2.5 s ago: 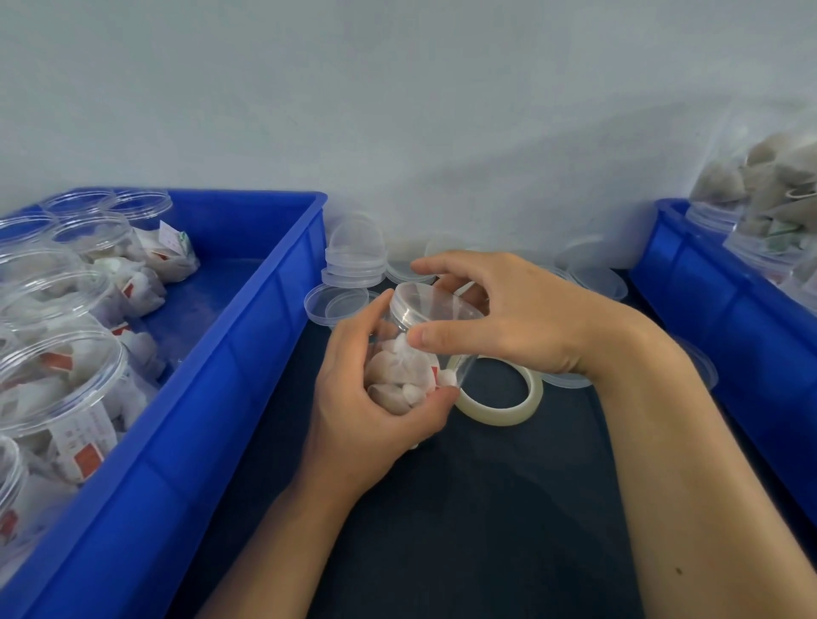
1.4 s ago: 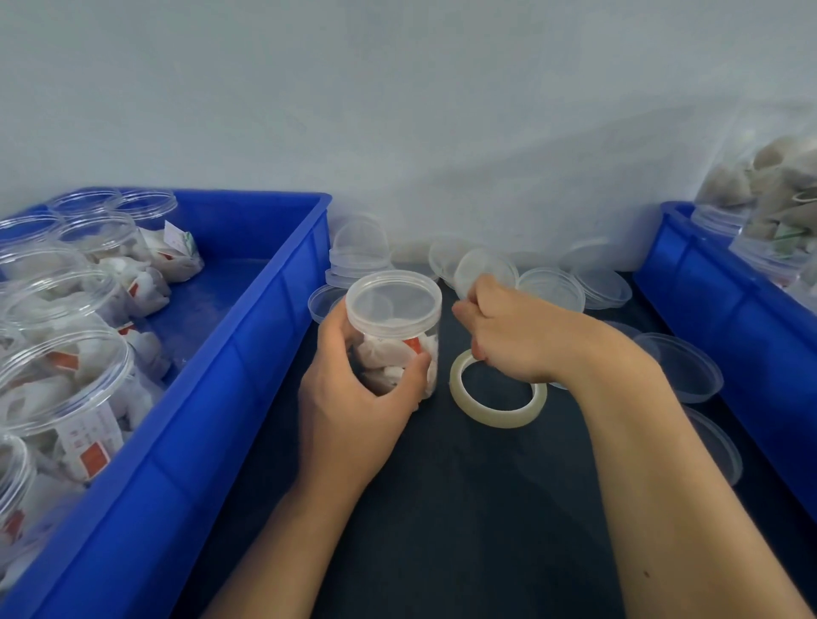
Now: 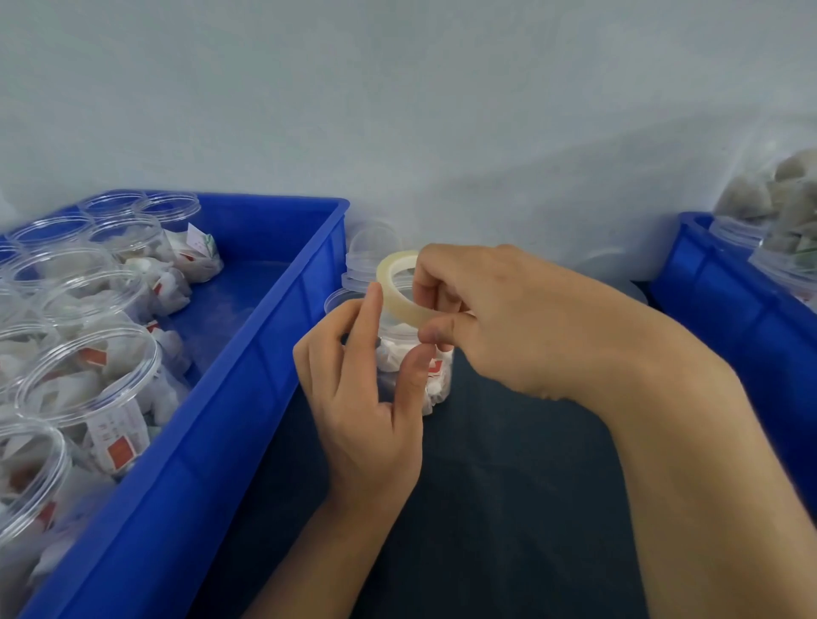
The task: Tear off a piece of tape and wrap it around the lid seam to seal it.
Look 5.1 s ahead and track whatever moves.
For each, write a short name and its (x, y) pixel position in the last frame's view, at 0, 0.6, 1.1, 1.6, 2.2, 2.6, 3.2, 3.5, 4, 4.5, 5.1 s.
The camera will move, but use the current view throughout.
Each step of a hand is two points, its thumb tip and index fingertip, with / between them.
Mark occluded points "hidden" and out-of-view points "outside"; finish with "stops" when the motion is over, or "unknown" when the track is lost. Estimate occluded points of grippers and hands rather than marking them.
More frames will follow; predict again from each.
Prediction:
roll of clear tape: (421, 288) (432, 307) (436, 309) (454, 297) (439, 304) (441, 296) (441, 301) (458, 300) (455, 297) (475, 291) (495, 353)
left hand: (416, 334)/(373, 289) (387, 330)/(384, 323) (391, 330)/(391, 297) (412, 326)/(409, 316) (392, 327)/(398, 337) (397, 330)/(385, 326) (403, 318)/(408, 322) (415, 320)/(416, 323) (398, 315)/(407, 325) (411, 324)/(419, 339) (429, 343)/(428, 356)
right hand: (418, 320)/(429, 315) (442, 342)/(444, 329) (431, 344)/(442, 330) (447, 326)/(468, 316) (433, 335)/(454, 323) (438, 320)/(453, 313) (436, 324)/(454, 315) (447, 325)/(468, 315) (435, 308)/(442, 301) (449, 291)/(455, 286) (458, 329)/(465, 332)

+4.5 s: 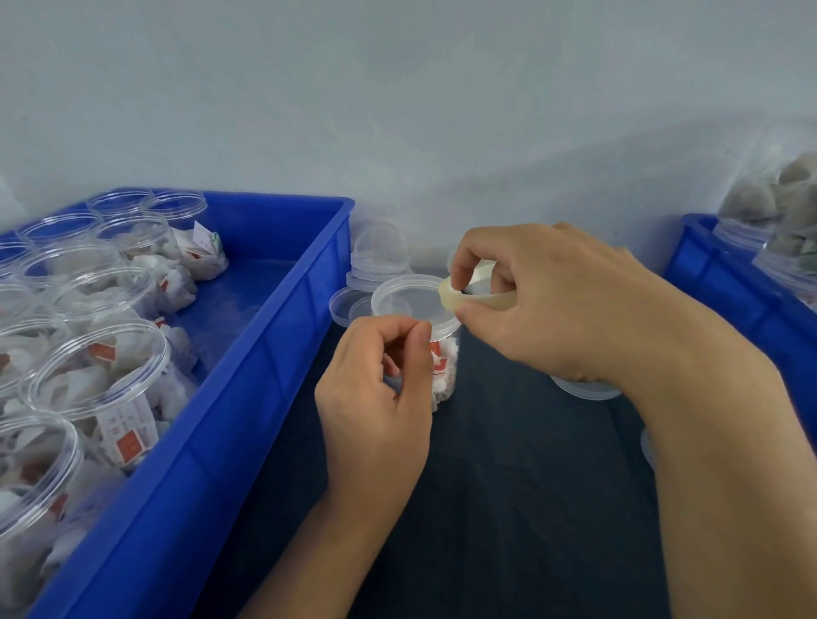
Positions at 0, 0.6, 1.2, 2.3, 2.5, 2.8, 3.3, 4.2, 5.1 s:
clear plastic cup of tea bags: (423, 356) (423, 356) (416, 351) (412, 353) (415, 355) (398, 367) (384, 370) (413, 386) (386, 380)
translucent round cup lid: (415, 304) (415, 304) (414, 302) (412, 302) (415, 302) (399, 304) (372, 308) (412, 316) (381, 315)
roll of clear tape: (481, 290) (500, 351) (491, 358) (487, 355) (488, 358) (480, 346) (456, 310) (496, 351) (468, 334)
left hand: (417, 322)/(425, 337) (435, 341)/(434, 354) (411, 342)/(410, 348) (417, 328)/(385, 297) (422, 326)/(389, 294) (410, 320)/(380, 292) (383, 312)/(364, 300) (393, 317)/(386, 306) (390, 307)/(365, 292)
right hand: (455, 289)/(461, 285) (463, 328)/(470, 331) (446, 322)/(435, 294) (444, 325)/(438, 301) (443, 324)/(438, 303) (430, 312)/(426, 294) (440, 280)/(436, 290) (453, 306)/(425, 319) (431, 312)/(420, 304)

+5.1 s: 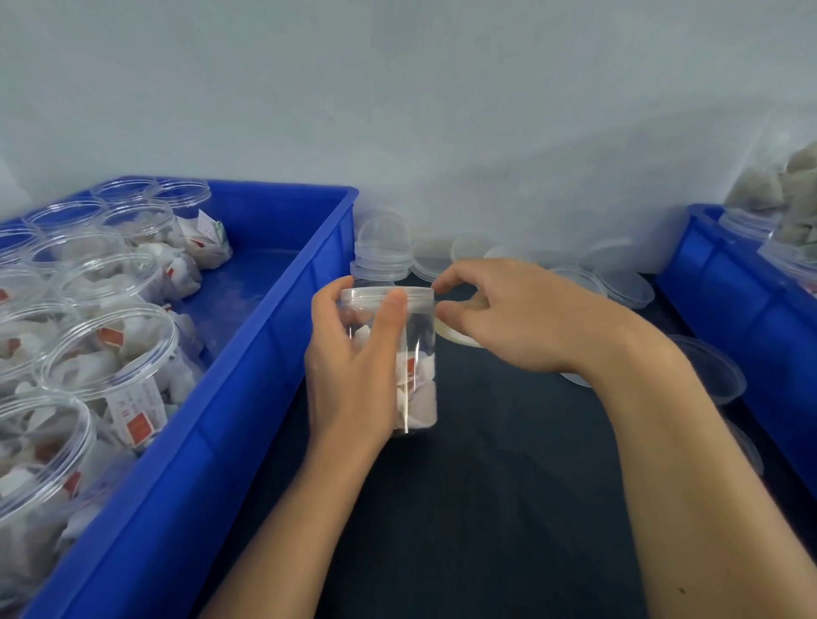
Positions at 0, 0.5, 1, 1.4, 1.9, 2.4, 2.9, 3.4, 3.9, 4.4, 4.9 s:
clear plastic cup of tea bags: (393, 362) (401, 367) (412, 373) (403, 364) (393, 360) (399, 362) (413, 372) (391, 364) (390, 367) (402, 373) (406, 377)
translucent round cup lid: (388, 299) (398, 301) (413, 305) (406, 299) (401, 296) (401, 296) (416, 303) (398, 300) (394, 301) (403, 303) (407, 308)
roll of clear tape: (472, 322) (475, 317) (492, 330) (486, 324) (487, 337) (490, 332) (492, 328) (480, 337) (474, 321) (484, 328) (493, 340)
left hand: (396, 293)/(371, 278) (393, 296)/(386, 289) (395, 301)/(379, 311) (389, 291)/(368, 294) (424, 303)/(373, 294) (411, 302)/(374, 299) (422, 302)/(388, 303) (415, 302)/(393, 307) (411, 300)/(389, 313) (409, 303)/(409, 320) (429, 310)/(401, 296)
right hand: (436, 299)/(425, 292) (453, 299)/(430, 300) (452, 309)/(434, 310) (446, 305)/(471, 340) (448, 300)/(443, 296) (444, 298)/(446, 321) (446, 308)/(467, 338) (456, 317)/(461, 344) (443, 306)/(436, 317) (442, 308)/(455, 334) (444, 318)/(474, 349)

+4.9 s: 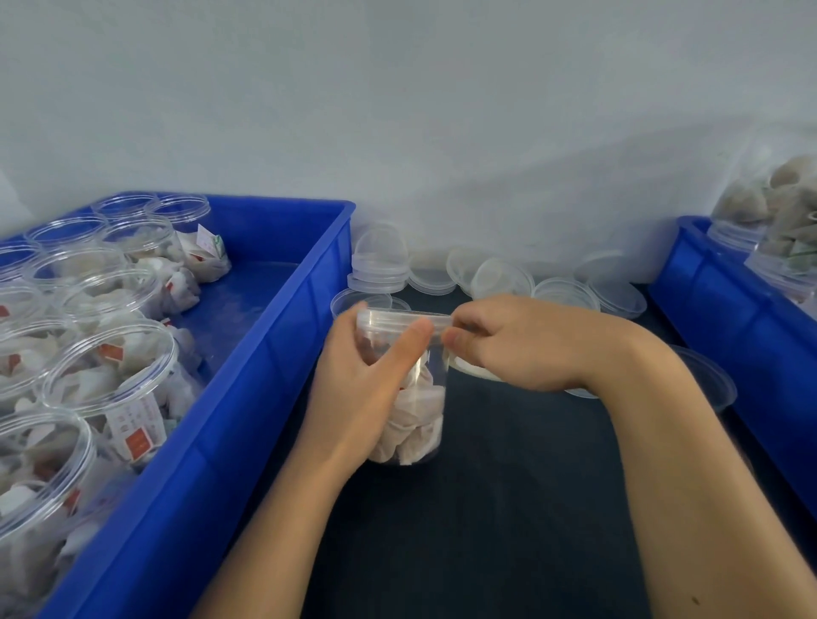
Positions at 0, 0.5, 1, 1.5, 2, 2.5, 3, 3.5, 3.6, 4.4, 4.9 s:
clear plastic cup of tea bags: (402, 389) (390, 381) (393, 387) (405, 391) (388, 381) (394, 391) (393, 397) (390, 392) (387, 391) (392, 394) (385, 390)
translucent round cup lid: (403, 322) (387, 315) (393, 322) (405, 324) (391, 317) (397, 325) (396, 328) (388, 325) (384, 324) (390, 327) (381, 325)
roll of clear tape: (488, 352) (488, 352) (488, 351) (488, 351) (481, 353) (480, 347) (480, 355) (477, 357) (470, 342) (471, 341) (463, 333)
left hand: (424, 324)/(397, 309) (410, 319)/(364, 293) (406, 321)/(385, 307) (420, 331)/(382, 318) (400, 322)/(372, 315) (400, 333)/(380, 324) (406, 322)/(372, 294) (405, 318)/(380, 303) (393, 316)/(377, 313) (418, 312)/(363, 319) (405, 306)/(372, 313)
right hand: (440, 332)/(469, 361) (436, 323)/(435, 348) (438, 320)/(430, 324) (438, 327)/(453, 341) (450, 320)/(436, 330) (439, 330)/(432, 320) (427, 331)/(424, 339) (442, 325)/(417, 309) (433, 322)/(413, 315) (425, 321)/(428, 337) (436, 315)/(411, 322)

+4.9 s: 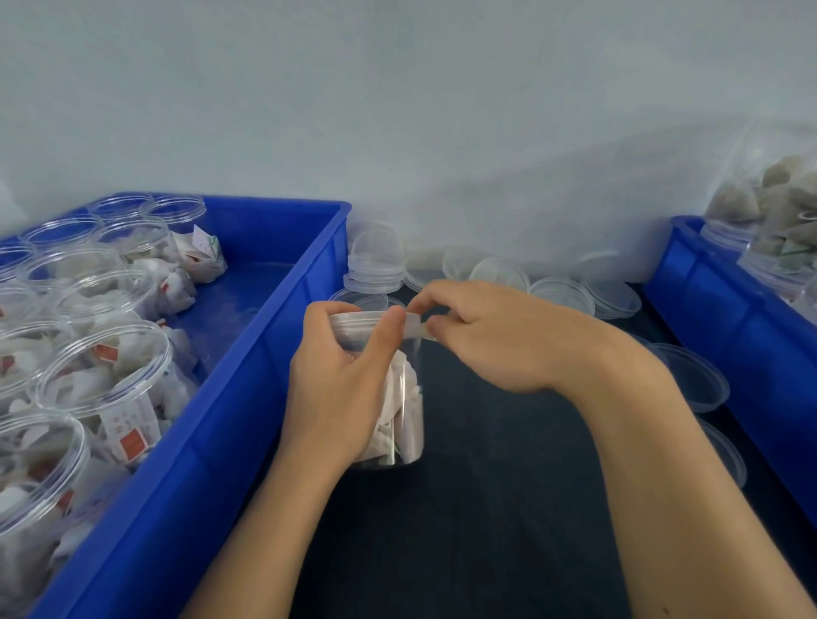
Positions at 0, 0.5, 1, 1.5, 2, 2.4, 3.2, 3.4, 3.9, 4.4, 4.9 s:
clear plastic cup of tea bags: (379, 389) (384, 396) (386, 399) (374, 387) (371, 388) (370, 384) (381, 388) (375, 386) (414, 409) (445, 431) (447, 435)
translucent round cup lid: (375, 324) (380, 327) (384, 329) (373, 320) (369, 321) (369, 316) (386, 323) (383, 321) (432, 341) (464, 358) (467, 362)
roll of clear tape: (457, 332) (460, 339) (457, 339) (454, 339) (452, 342) (450, 340) (481, 362) (490, 368) (513, 385) (547, 402) (546, 407)
left hand: (399, 305)/(367, 313) (384, 314)/(376, 328) (411, 319)/(370, 312) (389, 306)/(362, 295) (364, 313)/(366, 319) (354, 312)/(361, 301) (430, 331)/(356, 280) (429, 327)/(342, 269) (471, 368)/(413, 292) (512, 396)/(453, 324) (528, 407)/(455, 324)
right hand: (430, 314)/(406, 322) (419, 323)/(411, 331) (411, 324)/(423, 340) (413, 311)/(410, 318) (405, 315)/(409, 320) (404, 315)/(408, 320) (425, 321)/(446, 369) (430, 318)/(445, 365) (473, 365)/(528, 418) (518, 384)/(557, 439) (526, 393)/(565, 439)

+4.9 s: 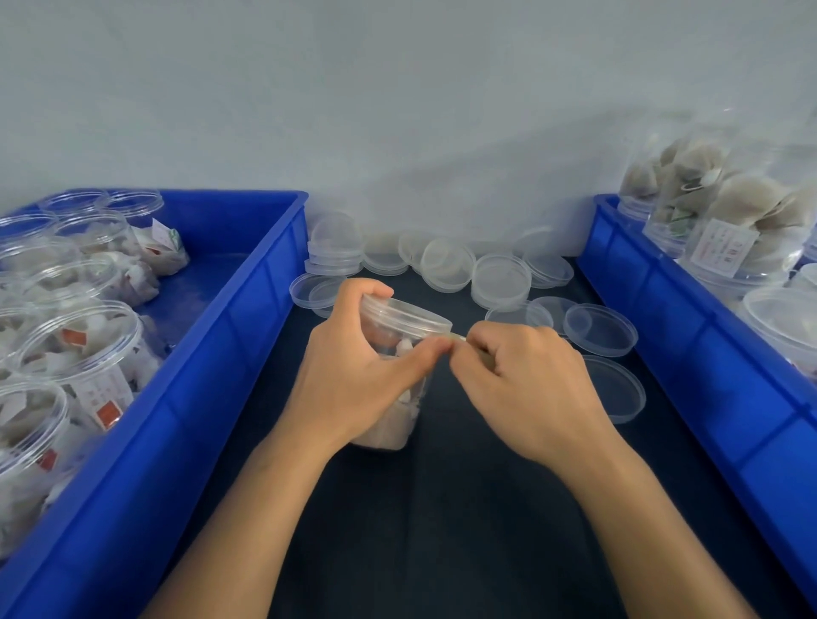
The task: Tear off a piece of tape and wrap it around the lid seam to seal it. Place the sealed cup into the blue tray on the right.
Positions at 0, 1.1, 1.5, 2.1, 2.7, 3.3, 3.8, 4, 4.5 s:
clear plastic cup of tea bags: (392, 376) (342, 352) (388, 379) (402, 381) (428, 390) (614, 274) outside outside outside
translucent round cup lid: (406, 315) (340, 279) (383, 306) (406, 314) (432, 321) (628, 196) outside outside outside
roll of clear tape: (479, 354) (524, 332) (485, 367) (471, 377) stops
left hand: (454, 345)/(397, 286) (328, 288)/(382, 309) (385, 307)/(423, 339) (399, 313)/(400, 312) (427, 325)/(425, 302) (584, 285)/(589, 250) outside outside outside
right hand: (458, 340)/(492, 376) (550, 310)/(561, 344) (457, 351)/(507, 385) (436, 391)/(460, 404) (424, 344)/(432, 314) (592, 251)/(630, 155) outside outside outside

